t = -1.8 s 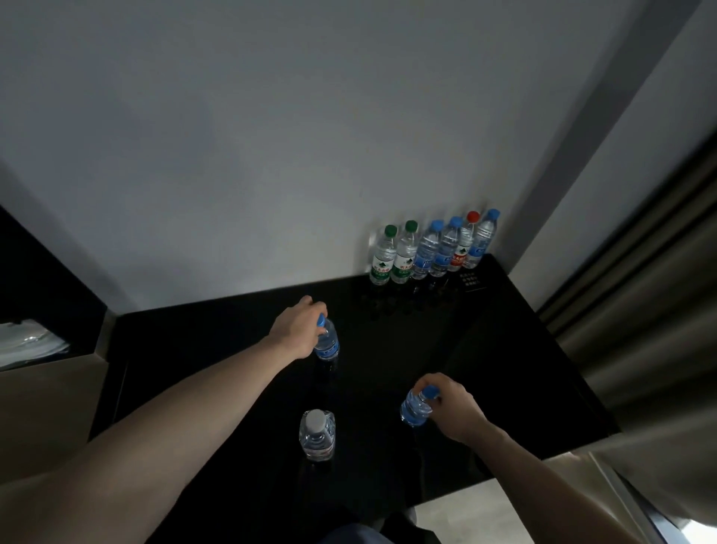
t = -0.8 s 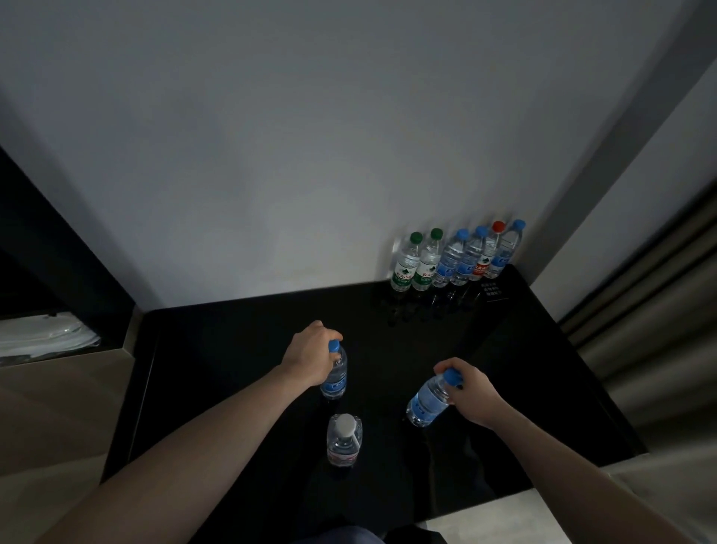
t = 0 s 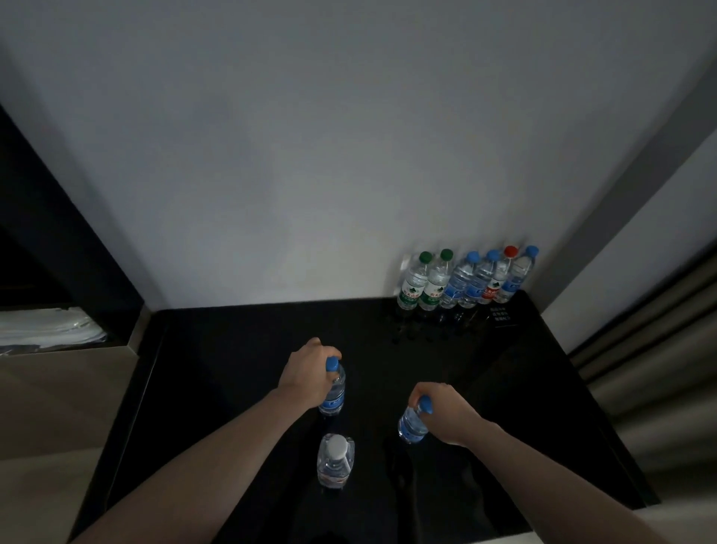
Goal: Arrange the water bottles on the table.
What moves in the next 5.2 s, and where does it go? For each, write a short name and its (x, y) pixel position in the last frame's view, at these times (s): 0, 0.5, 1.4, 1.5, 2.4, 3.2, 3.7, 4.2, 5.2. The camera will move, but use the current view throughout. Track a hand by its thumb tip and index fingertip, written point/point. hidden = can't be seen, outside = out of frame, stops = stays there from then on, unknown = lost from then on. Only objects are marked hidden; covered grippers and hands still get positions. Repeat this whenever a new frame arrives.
tall blue-capped water bottle: (333, 388) (364, 378) (423, 380) (425, 378) (394, 306) (387, 293) (387, 292) (388, 289) (394, 280)
small blue-capped water bottle: (414, 422) (423, 419) (430, 419) (427, 414) (356, 310) (367, 288) (372, 288) (374, 284) (370, 288)
left hand: (335, 373)/(339, 352) (377, 361)/(382, 347) (437, 406)/(433, 394) (432, 398)/(425, 391) (362, 289)/(355, 284) (370, 268)/(367, 263) (372, 266)/(374, 253) (369, 264)/(372, 250) (349, 459)/(349, 437)
right hand: (421, 411)/(411, 406) (414, 396)/(414, 363) (439, 377)/(441, 363) (439, 370)/(440, 355) (401, 276)/(410, 269) (392, 258)/(401, 253) (393, 257)/(398, 251) (396, 255)/(400, 250) (378, 443)/(366, 411)

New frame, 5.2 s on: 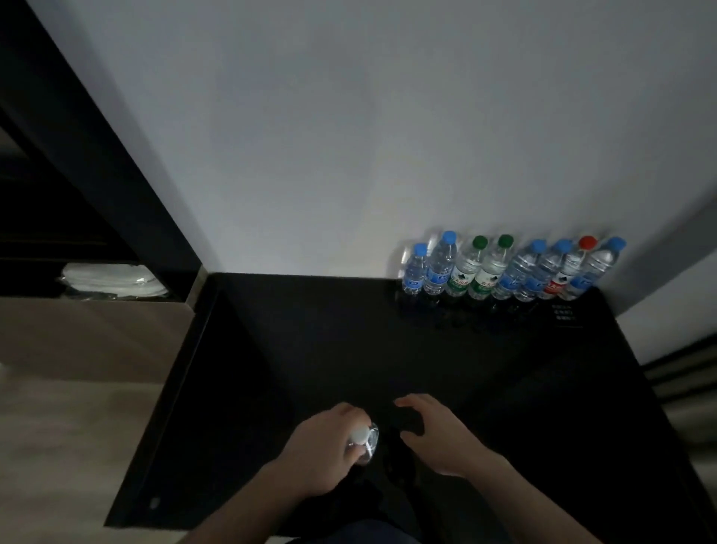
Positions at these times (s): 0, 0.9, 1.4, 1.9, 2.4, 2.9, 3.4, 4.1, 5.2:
tall blue-capped water bottle: (440, 265) (440, 265) (440, 265) (440, 265) (440, 265) (440, 265) (440, 265) (434, 269) (425, 248)
small blue-capped water bottle: (416, 269) (416, 269) (416, 269) (416, 269) (416, 269) (416, 269) (409, 270) (398, 263) (398, 263)
white-capped water bottle: (364, 443) (324, 404) (315, 332) (345, 303) (372, 275) (365, 266) (367, 260) stops
left hand: (368, 446)/(371, 424) (327, 388)/(321, 381) (319, 306)/(308, 300) (355, 272)/(344, 262) (381, 245)/(375, 233) (366, 244)/(370, 231) (363, 234)/(370, 227) (370, 235)/(373, 227) (376, 235)/(377, 228)
right hand: (401, 435)/(393, 399) (390, 431)/(395, 387) (390, 377)/(394, 336) (427, 325)/(427, 290) (460, 275)/(452, 246) (430, 260)/(422, 237) (422, 251)/(413, 246) (435, 232)/(423, 226) (466, 241)/(470, 237)

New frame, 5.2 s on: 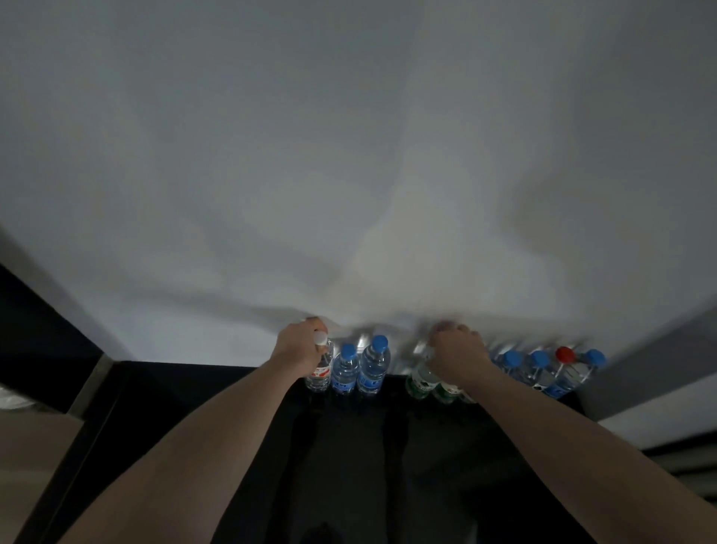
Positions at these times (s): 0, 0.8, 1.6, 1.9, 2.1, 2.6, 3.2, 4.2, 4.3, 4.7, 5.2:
green-capped water bottle: (448, 390) (448, 390) (441, 379) (441, 376) (440, 376) (441, 362) stops
blue-capped water bottle: (505, 365) (505, 365) (505, 365) (505, 365) (505, 365) (505, 365) (487, 387) (484, 386) (489, 388) (498, 369) (498, 369)
blue-capped water bottle: (531, 370) (531, 370) (531, 370) (531, 370) (531, 370) (531, 370) (527, 381) (567, 384) (582, 377) (582, 377) hidden
red-capped water bottle: (551, 371) (551, 371) (551, 371) (551, 371) (551, 371) (551, 371) (551, 371) (551, 371) (551, 371) (552, 385) (531, 386)
blue-capped water bottle: (574, 374) (574, 374) (574, 374) (574, 374) (574, 374) (574, 374) (574, 374) (574, 374) (574, 374) (562, 378) (550, 378)
left hand: (320, 344)/(324, 334) (327, 343)/(329, 336) (402, 343)/(412, 320) (415, 353)/(432, 337) (418, 350)/(433, 343) (419, 347)/(426, 343) (507, 370)/(519, 345) (494, 351)/(502, 329) (511, 350)/(520, 326) (564, 373)/(583, 353) (559, 355)/(557, 340)
right hand: (430, 356)/(434, 348) (428, 345)/(431, 327) (455, 357)/(443, 352) (461, 360)/(447, 345) (459, 359)/(447, 347) (477, 378)/(464, 347) (560, 381)/(548, 350) (529, 358)/(522, 336) (553, 355)/(542, 339) (605, 377)/(593, 354) (589, 368)/(578, 354)

